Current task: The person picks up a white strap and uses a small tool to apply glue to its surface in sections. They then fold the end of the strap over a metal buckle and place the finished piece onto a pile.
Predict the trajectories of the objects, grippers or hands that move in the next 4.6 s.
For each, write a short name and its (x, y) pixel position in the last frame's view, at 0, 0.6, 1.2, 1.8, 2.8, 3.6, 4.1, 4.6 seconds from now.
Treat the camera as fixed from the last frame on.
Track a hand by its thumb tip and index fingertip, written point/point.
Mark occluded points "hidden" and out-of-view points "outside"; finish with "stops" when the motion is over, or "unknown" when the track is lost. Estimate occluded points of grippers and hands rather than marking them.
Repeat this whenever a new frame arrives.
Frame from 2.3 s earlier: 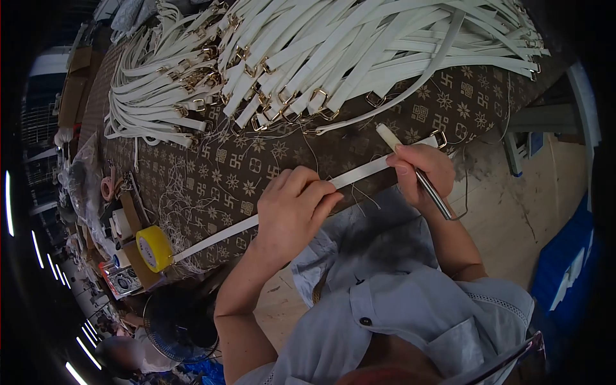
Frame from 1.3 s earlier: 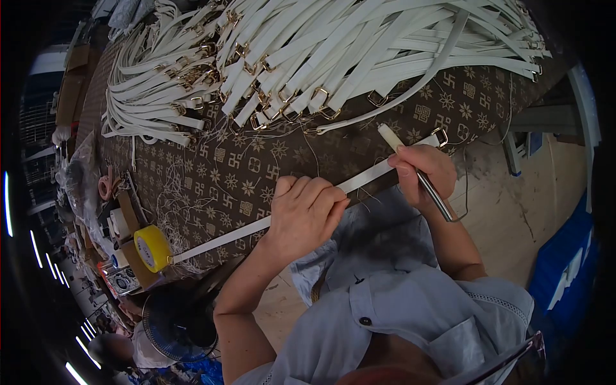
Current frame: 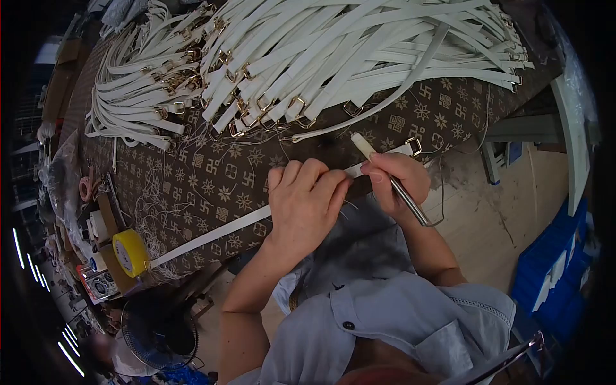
metal pen-shaped tool with cream grip: (391, 179) (403, 187) (403, 185) (389, 194) stops
white strap with gold buckles: (279, 206) (272, 208) (267, 209) stops
left hand: (341, 185)/(337, 174) (324, 178)/(316, 178) stops
right hand: (366, 170)/(372, 158) (381, 194)/(376, 175) (380, 192)/(379, 177) (364, 199)/(365, 185) (363, 200)/(365, 185) (360, 199)/(363, 182) stops

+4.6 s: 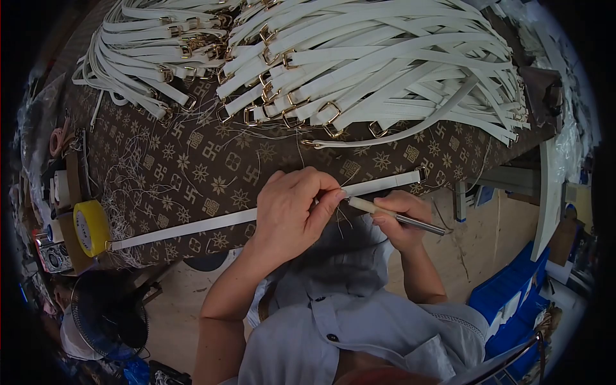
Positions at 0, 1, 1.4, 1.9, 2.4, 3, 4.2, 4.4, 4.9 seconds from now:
metal pen-shaped tool with cream grip: (396, 216) (394, 216) (395, 216) (410, 191) (408, 193) (394, 210) (380, 214) stops
white strap with gold buckles: (269, 211) (270, 210) (270, 210) (275, 210) (268, 210) (258, 208) (253, 207) stops
left hand: (339, 193)/(330, 192) (340, 194)/(330, 192) (339, 193)/(327, 191) (306, 221)/(290, 197) (309, 227)/(303, 217) (307, 197)/(303, 193) stops
right hand: (369, 217)/(376, 200) (368, 216)/(375, 201) (370, 214)/(376, 201) (402, 184)/(394, 166) (392, 187)/(391, 168) (364, 213)/(368, 198) unknown

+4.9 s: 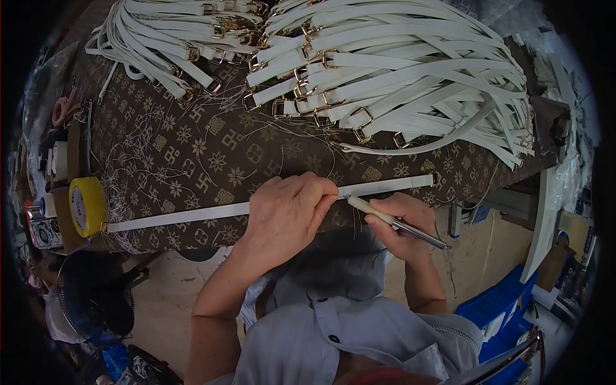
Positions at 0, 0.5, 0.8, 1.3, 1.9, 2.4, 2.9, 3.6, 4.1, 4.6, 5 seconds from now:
metal pen-shaped tool with cream grip: (396, 222) (408, 214) (432, 216) (415, 197) (412, 213) (404, 216) (403, 216) (404, 216) (421, 206) (412, 211) (389, 223)
white strap with gold buckles: (272, 203) (276, 204) (280, 214) (284, 209) (281, 209) (277, 209) (277, 208) (278, 208) (281, 209) (280, 209) (270, 210)
left hand: (332, 197)/(327, 192) (320, 204)/(321, 184) (319, 208)/(318, 201) (343, 207)/(335, 183) (344, 192)/(336, 192) (345, 189)/(337, 185) (345, 188)/(337, 185) (343, 186)/(335, 185) (340, 216)/(351, 192) (335, 192)/(332, 186) (331, 189)/(328, 180)
right hand: (365, 219)/(372, 203) (378, 214)/(387, 200) (404, 211)/(412, 196) (388, 188)/(392, 174) (385, 208)/(388, 194) (374, 216)/(380, 202) (373, 216)/(379, 202) (373, 215)/(378, 200) (392, 204)/(400, 189) (385, 211)/(390, 194) (359, 221)/(363, 207)

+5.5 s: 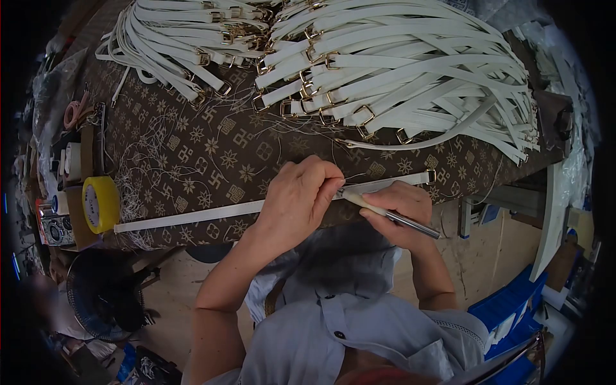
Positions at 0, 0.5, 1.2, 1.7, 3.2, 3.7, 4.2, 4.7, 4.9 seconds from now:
metal pen-shaped tool with cream grip: (391, 215) (390, 215) (421, 201) (421, 189) (425, 186) (426, 189) (438, 197) (467, 209) (465, 212)
white strap with gold buckles: (276, 203) (276, 203) (285, 202) (284, 200) (250, 205) (248, 222) (248, 218) (308, 210) (312, 208)
right hand: (362, 212)/(365, 197) (362, 210)/(364, 196) (391, 201)/(395, 187) (400, 181)/(400, 163) (412, 171)/(411, 154) (408, 174)/(408, 155) (427, 182)/(428, 163) (464, 195)/(465, 177) (459, 194)/(463, 177)

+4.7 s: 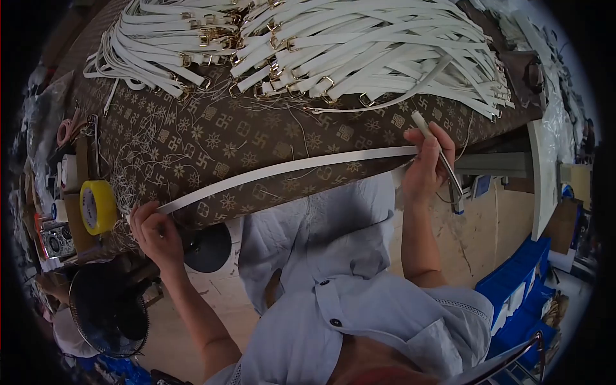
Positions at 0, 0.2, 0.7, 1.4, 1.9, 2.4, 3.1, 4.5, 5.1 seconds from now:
metal pen-shaped tool with cream grip: (439, 152) (438, 157) (432, 161) (492, 58) (487, 106) (478, 125) (508, 166) (389, 147) (393, 172)
white strap with gold buckles: (284, 167) (288, 166) (291, 173) outside hidden hidden hidden hidden hidden
white strap with gold buckles: hidden hidden hidden hidden hidden hidden (210, 176) (260, 177) (259, 175)
left hand: (161, 213)/(160, 217) (161, 212)/(160, 215) (162, 209)/(159, 212) (296, 36)/(298, 14) (154, 41)/(158, 23) (190, 44)/(184, 44) (135, 183)/(126, 196) (328, 171)/(322, 150) (318, 156)/(312, 153)
right hand: (432, 138)/(430, 124) (427, 139)/(429, 125) (415, 136)/(429, 128) (479, 32)/(482, 21) (480, 95)/(482, 76) (469, 118)/(472, 92) (498, 134)/(506, 119) (364, 142)/(360, 132) (365, 178)/(366, 161)

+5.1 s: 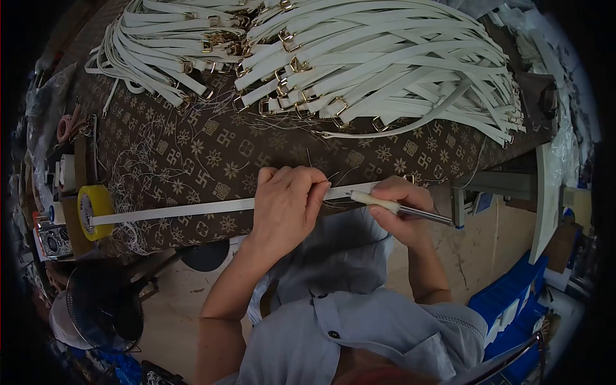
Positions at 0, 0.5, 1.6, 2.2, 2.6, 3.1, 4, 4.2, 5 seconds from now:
metal pen-shaped tool with cream grip: (400, 208) (398, 207) (392, 213) (381, 212) stops
right hand: (371, 211)/(375, 194) (370, 210)/(372, 194) (359, 211)/(364, 197) (347, 208)/(351, 193) stops

